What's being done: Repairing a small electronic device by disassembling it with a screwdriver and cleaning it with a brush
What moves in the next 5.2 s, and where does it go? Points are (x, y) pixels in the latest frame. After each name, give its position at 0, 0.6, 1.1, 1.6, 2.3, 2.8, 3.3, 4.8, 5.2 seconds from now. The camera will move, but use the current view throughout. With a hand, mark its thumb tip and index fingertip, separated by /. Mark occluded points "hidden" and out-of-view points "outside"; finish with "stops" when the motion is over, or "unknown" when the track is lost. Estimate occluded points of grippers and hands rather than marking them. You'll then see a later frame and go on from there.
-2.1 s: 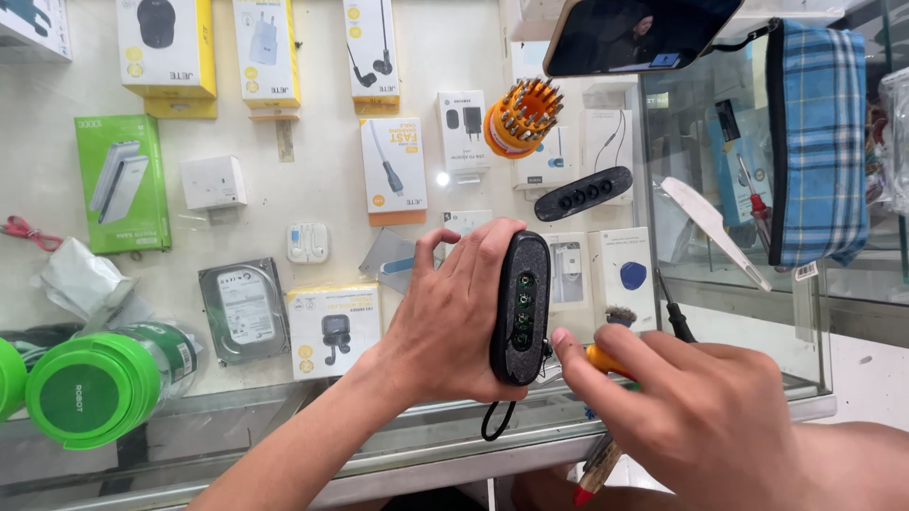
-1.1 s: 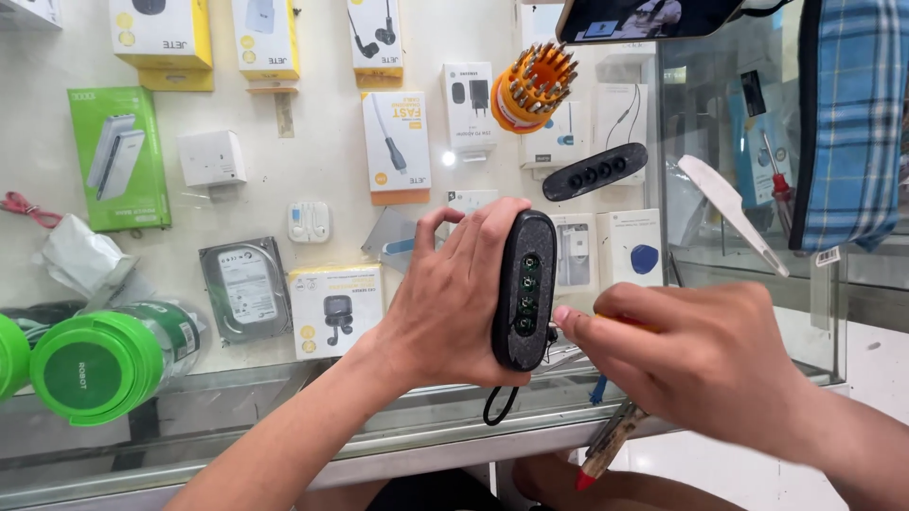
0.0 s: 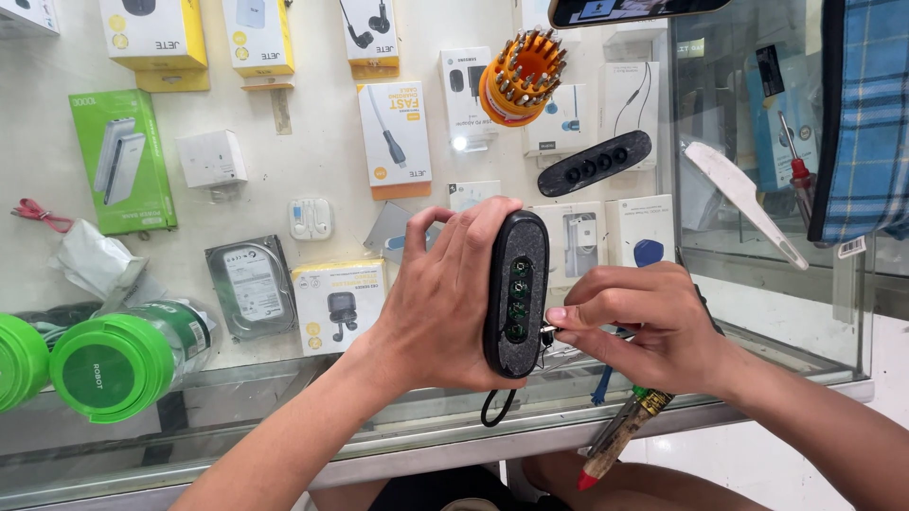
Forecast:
orange and red screwdriver: (604, 328) (628, 338) (636, 365) (627, 353) (611, 374) (597, 365) (597, 368) (576, 393) (593, 358)
left hand: (537, 362)/(513, 214) (526, 368)/(523, 216) (527, 380)/(528, 218) (527, 373)/(528, 218) (533, 365)/(525, 220) (529, 370)/(519, 221) (530, 368)/(520, 223) (533, 355)/(518, 225) (534, 373)/(522, 223)
right hand: (559, 333)/(562, 323) (625, 319)/(577, 335) (632, 366)/(593, 362) (641, 348)/(571, 345) (579, 384)/(586, 360) (561, 354)/(579, 367) (564, 351)/(570, 367) (544, 425)/(551, 355) (551, 350)/(575, 348)

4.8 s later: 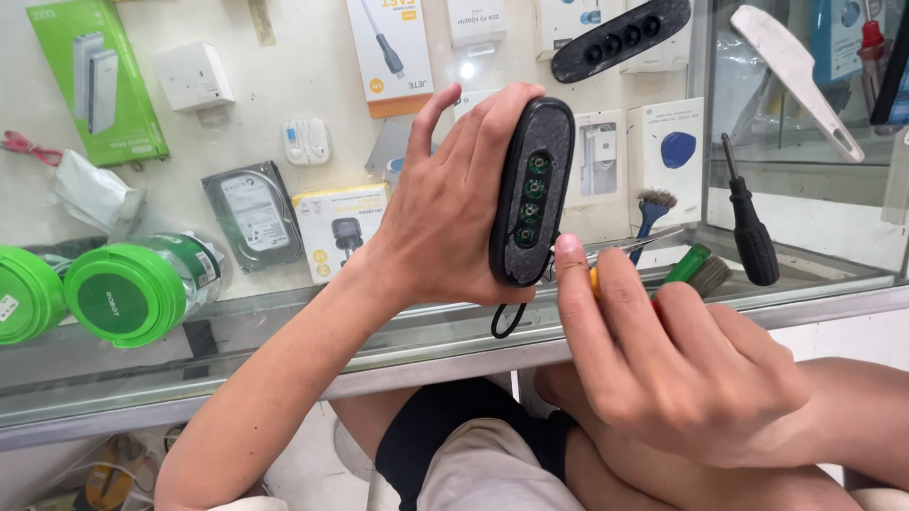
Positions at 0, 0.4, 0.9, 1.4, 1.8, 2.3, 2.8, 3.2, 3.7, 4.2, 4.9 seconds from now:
black oval speaker with wrist strap: (533, 193) (538, 194) (540, 195) (538, 196) (569, 246) (565, 262) (568, 267) (571, 269) (582, 279) (579, 283) (578, 293)
orange and red screwdriver: (602, 287) (622, 251) (635, 244) (644, 243) (667, 300) (653, 328) (641, 332) (642, 336) (646, 344) (648, 343) (648, 336)
left hand: (552, 258)/(536, 100) (553, 279)/(540, 99) (556, 274)/(549, 103) (561, 272)/(557, 114) (536, 335)/(624, 158) (523, 352)/(622, 188) (531, 360)/(626, 187) (531, 365)/(630, 183) (546, 392)/(643, 188) (536, 383)/(648, 203) (531, 381)/(644, 231)
right hand: (565, 321)/(573, 249) (573, 245)/(601, 243) (581, 254)/(610, 248) (587, 255)/(613, 251) (634, 307)/(633, 288) (622, 325)/(618, 306) (604, 328)/(615, 323) (601, 326)/(614, 321) (598, 340)/(622, 322) (596, 339)/(621, 321) (619, 347)/(627, 321)

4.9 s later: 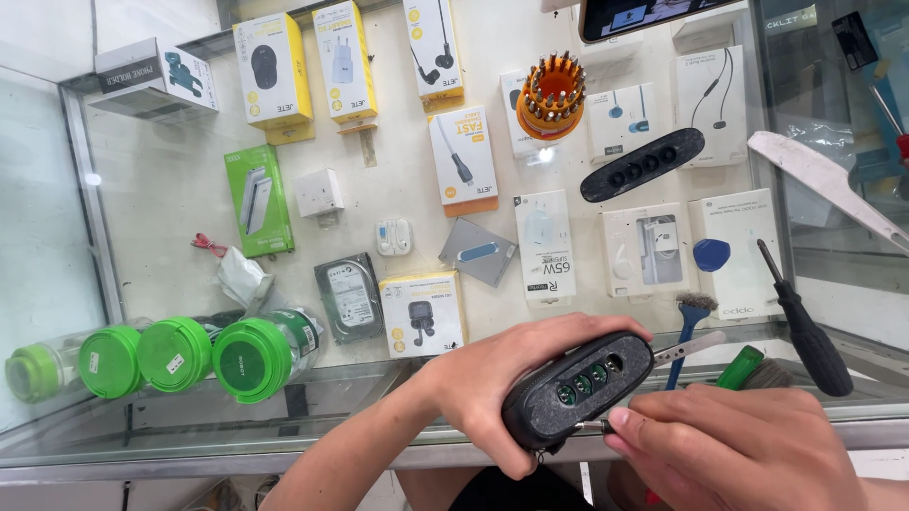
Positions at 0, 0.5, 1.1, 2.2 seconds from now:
black oval speaker with wrist strap: (578, 389) (578, 385) (579, 377) (568, 319)
orange and red screwdriver: (646, 434) (650, 435) (665, 433) (669, 363)
left hand: (533, 464)/(639, 337) (545, 471)/(633, 324) (552, 465)/(627, 318) (606, 361)/(536, 236)
right hand: (622, 442)/(624, 417) (623, 434)/(630, 421) (616, 417)/(636, 421) (622, 354)/(618, 347)

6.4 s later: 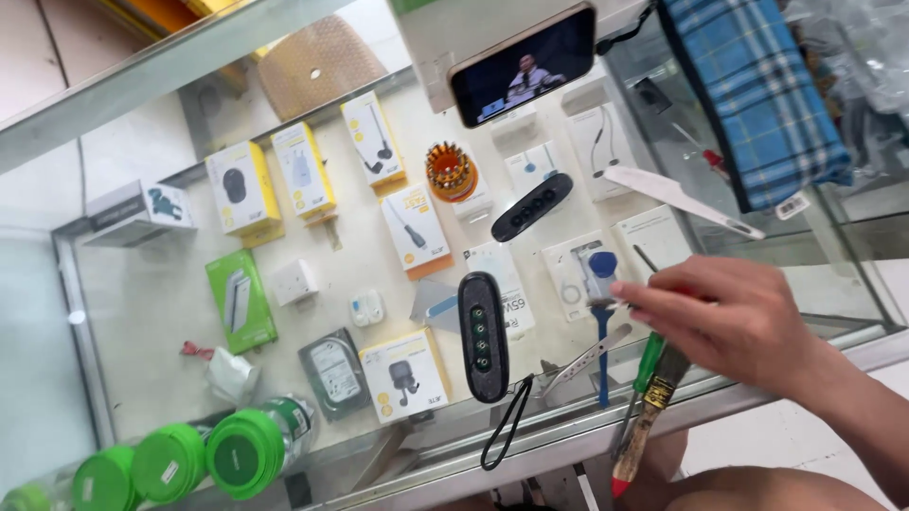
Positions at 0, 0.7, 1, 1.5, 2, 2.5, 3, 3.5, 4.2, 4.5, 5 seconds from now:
orange and red screwdriver: (675, 294) (562, 344) (558, 349) (552, 344) (541, 344) (539, 370) (552, 347) (653, 226) (638, 228) stops
left hand: outside/(220, 458) (502, 432)/(458, 262) (512, 426)/(467, 266) (509, 407)/(479, 280) (503, 404)/(485, 286) (507, 389)/(481, 283) (508, 401)/(479, 281) (511, 397)/(477, 271) (516, 391)/(472, 273) stops
right hand: (634, 311)/(618, 287) (534, 362)/(528, 351) (550, 341)/(530, 350) (523, 331)/(558, 352) (515, 332)/(545, 349) (537, 349)/(536, 371) (507, 357)/(529, 356) (594, 228)/(602, 226) (494, 373)/(501, 331) (541, 148)/(531, 88) (545, 84)/(530, 69)

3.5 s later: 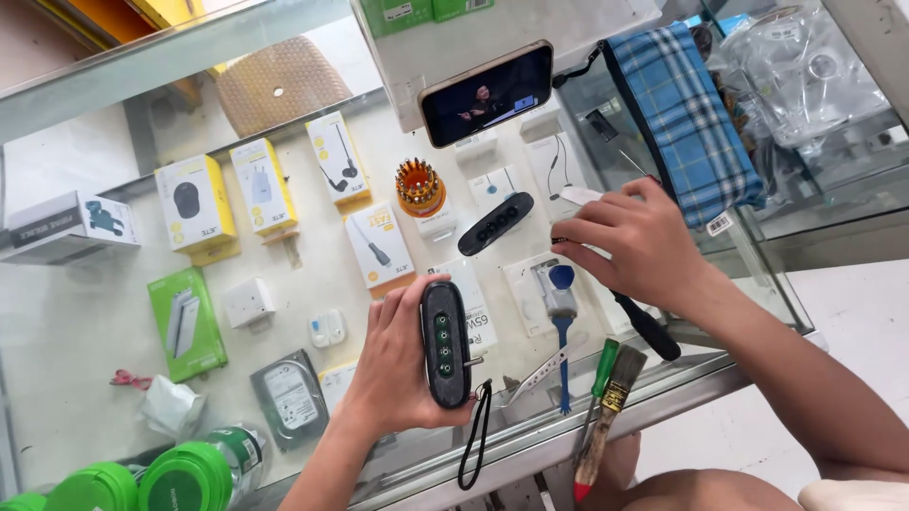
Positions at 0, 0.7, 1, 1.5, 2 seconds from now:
right hand: (552, 241)/(559, 239) (461, 377)/(468, 336) (503, 168)/(494, 113) (506, 110)/(493, 95) (507, 115)/(510, 96)

